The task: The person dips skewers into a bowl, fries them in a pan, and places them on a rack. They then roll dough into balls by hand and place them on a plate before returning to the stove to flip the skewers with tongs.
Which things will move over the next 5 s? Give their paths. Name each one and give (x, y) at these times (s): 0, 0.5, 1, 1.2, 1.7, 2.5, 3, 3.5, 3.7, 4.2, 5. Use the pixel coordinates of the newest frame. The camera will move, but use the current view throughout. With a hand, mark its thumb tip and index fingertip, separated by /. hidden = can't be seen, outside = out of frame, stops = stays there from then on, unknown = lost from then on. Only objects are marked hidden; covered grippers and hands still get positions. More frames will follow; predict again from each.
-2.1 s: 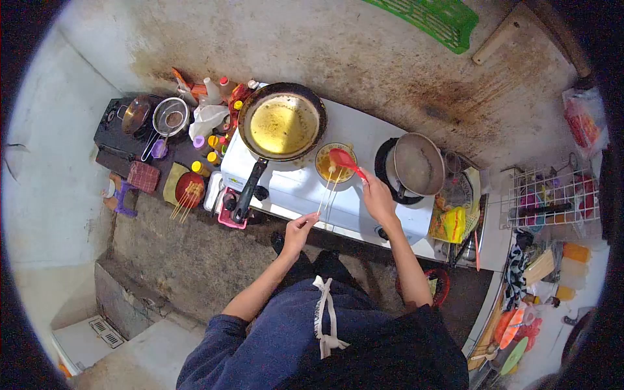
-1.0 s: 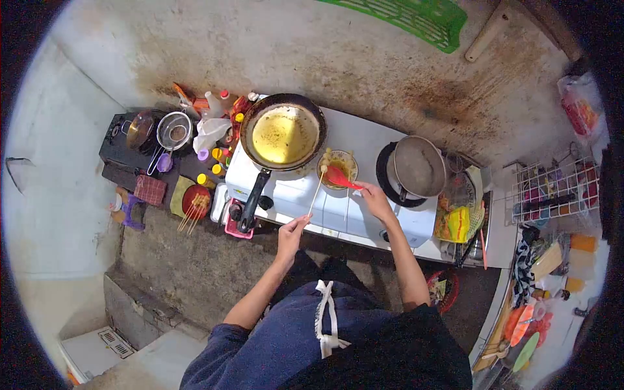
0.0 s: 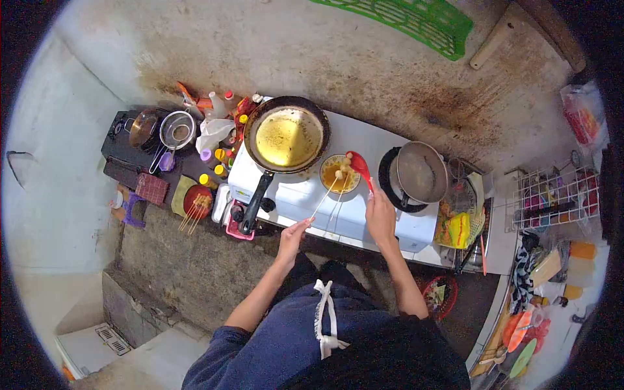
red plastic spoon: (361, 168) (340, 185) (345, 179) (348, 170) (349, 182) (352, 180) (337, 184) stops
egg-coated skewer of dough balls: (330, 187) (320, 191) (325, 195) (321, 193) (321, 189) (286, 161) (292, 159) stops
black and steel tongs: (468, 254) (468, 254) (468, 254) (468, 254) (468, 254) (468, 254) (468, 254) (468, 254) (468, 254) (482, 257) (476, 247)
left hand: (307, 224)/(312, 219) (307, 224)/(309, 219) (311, 225)/(314, 221) (307, 227)/(309, 222) (306, 224)/(308, 219) (290, 196)/(292, 194) (311, 233)/(317, 233) (327, 269)/(334, 260) (343, 278)/(351, 272) (437, 288)/(440, 277) (448, 285)/(449, 279)
right hand: (370, 197)/(371, 182) (350, 198)/(351, 190) (362, 202)/(362, 187) (362, 194)/(362, 181) (364, 205)/(364, 193) (365, 206)/(366, 193) (343, 204)/(346, 193) (330, 214)/(342, 195) (352, 231)/(364, 211) (470, 271)/(480, 266) (463, 265)/(481, 262)

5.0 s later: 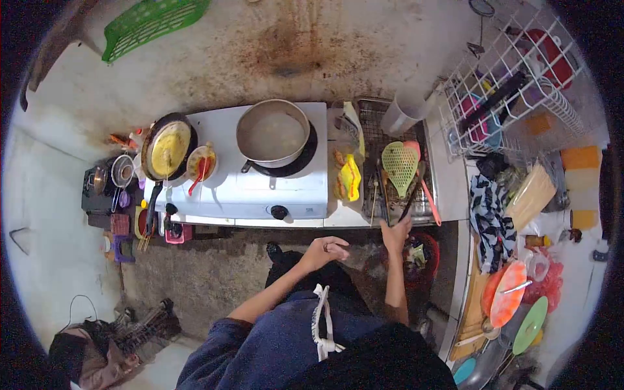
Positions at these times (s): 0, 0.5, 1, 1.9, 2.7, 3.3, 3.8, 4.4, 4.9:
egg-coated skewer of dough balls: (167, 166) (167, 166) (167, 166) (168, 163) (164, 154) (162, 160) (163, 150) (165, 158) (167, 151)
black and steel tongs: (399, 193) (391, 173) (179, 167) (153, 163) (154, 153) (150, 162) (141, 158) (144, 162) (145, 165)
left hand: (343, 251)/(346, 243) (322, 268)/(322, 259) (211, 278)/(216, 273) (142, 255)/(140, 247) (143, 257)/(140, 250) (143, 258)/(141, 251) (143, 233)/(143, 225) stops
right hand: (380, 221)/(413, 211) (375, 235)/(391, 207) (195, 190)/(207, 182) (151, 173)/(158, 158) (158, 161)/(159, 146) (155, 169)/(153, 155) (145, 164)/(143, 147) (150, 171)/(152, 157) (152, 174)/(154, 162)

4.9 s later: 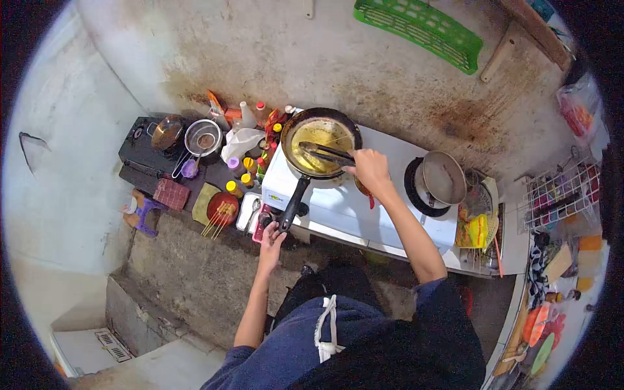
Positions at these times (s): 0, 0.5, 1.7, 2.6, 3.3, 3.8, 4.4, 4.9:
black and steel tongs: (329, 154) (380, 177) (497, 251) stops
fried skewer: hidden hidden (482, 251) (483, 249) (479, 250) (481, 251) (481, 253) (496, 256)
left hand: (284, 234)/(275, 222) (357, 256)/(359, 248) (479, 303)/(481, 298) (478, 264)/(474, 261) (480, 263)/(474, 266) (479, 260)/(477, 261) (482, 268)/(479, 269) (483, 285)/(480, 283)
right hand: (347, 171)/(352, 158) (399, 215)/(407, 198) (489, 263)/(503, 262) (483, 269)/(482, 268) (480, 270)/(476, 270) (482, 272)/(478, 271) (482, 274)/(479, 273) (494, 286)/(492, 284)

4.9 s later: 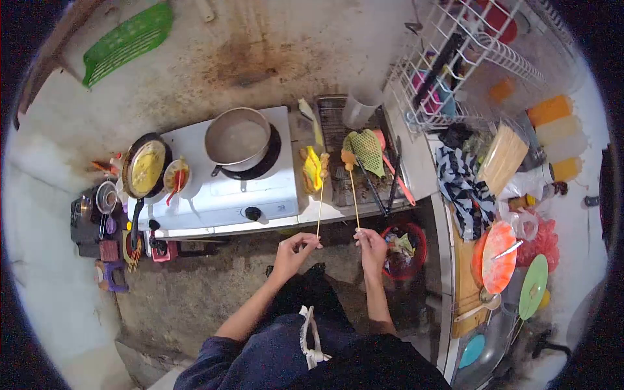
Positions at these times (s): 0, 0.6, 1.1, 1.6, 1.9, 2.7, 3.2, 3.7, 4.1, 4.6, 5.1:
fried skewer: (322, 194) (149, 256) (102, 318) (107, 271) (115, 256) (126, 255) (127, 256) (127, 256) hidden hidden hidden
fried skewer: (353, 189) (179, 235) (104, 291) (117, 264) (131, 254) (139, 255) (139, 256) (139, 256) hidden hidden hidden
left hand: (315, 242)/(317, 238) (160, 311)/(161, 304) (118, 347)/(118, 342) (109, 294)/(112, 291) (113, 271)/(116, 271) (122, 269)/(124, 269) (112, 266)/(115, 265) (104, 285)/(115, 283) (151, 323)/(168, 325) (257, 376)/(274, 378) (398, 361)/(416, 353)
right hand: (359, 233)/(357, 230) (198, 293)/(198, 291) (118, 325)/(119, 323) (122, 286)/(124, 286) (133, 272)/(134, 273) (138, 273)/(139, 273) (130, 270)/(135, 271) (113, 285)/(118, 278) (148, 324)/(161, 320) (240, 377)/(262, 375) (376, 375)/(400, 359)

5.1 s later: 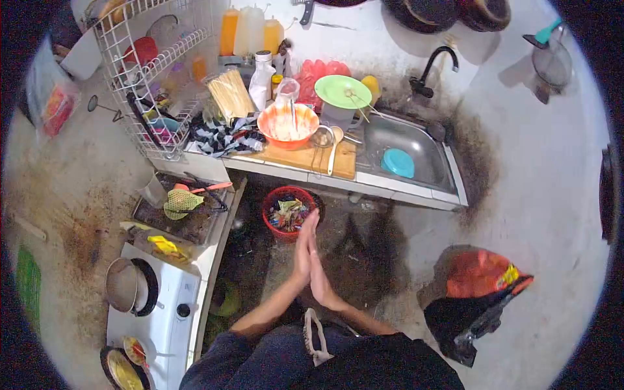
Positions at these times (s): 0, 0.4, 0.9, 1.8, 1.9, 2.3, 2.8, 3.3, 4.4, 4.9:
small piece of dough: hidden hidden hidden (282, 108) (284, 108) (264, 105) (270, 106) hidden (288, 108) hidden
left hand: (309, 231)/(314, 214) (313, 164)/(314, 155) (256, 102)/(253, 98) (283, 110)/(278, 105) (283, 111)/(280, 107) (270, 106)/(268, 101) (266, 105)/(268, 102) (268, 105)/(279, 98) (263, 94)/(281, 87) (280, 90)/(290, 88)
right hand: (310, 254)/(311, 230) (310, 144)/(308, 130) (284, 114)/(281, 112) (286, 108)/(282, 105) (288, 107)/(285, 105) (296, 117)/(294, 115) (291, 112)/(288, 111) (278, 92)/(280, 79) (282, 107)/(283, 89) (283, 100)/(287, 83)

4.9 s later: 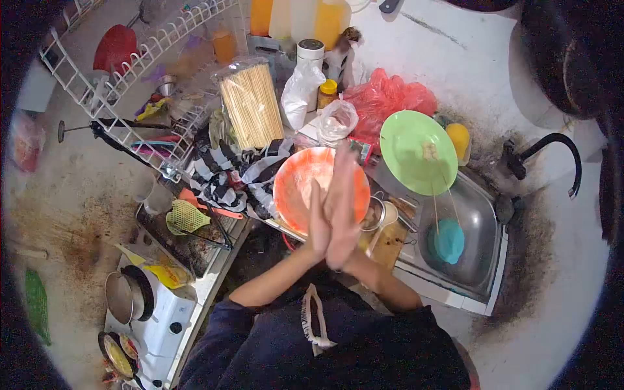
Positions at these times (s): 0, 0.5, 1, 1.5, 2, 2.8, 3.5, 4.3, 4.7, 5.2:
left hand: (308, 182)/(335, 157) (291, 168)/(327, 152) (292, 177)/(325, 158) (306, 189)/(339, 169) (306, 182)/(339, 162) (297, 182)/(322, 155) (322, 185)/(347, 160) (418, 111)/(429, 113) (423, 105)/(420, 105) (404, 93)/(413, 99)
right hand: (306, 224)/(326, 168) (304, 222)/(321, 173) (313, 203)/(328, 162) (329, 193)/(356, 149) (319, 195)/(344, 165) (290, 231)/(305, 183) (347, 194)/(382, 145) (441, 119)/(447, 101) (443, 122)/(441, 102) (419, 151)/(418, 139)

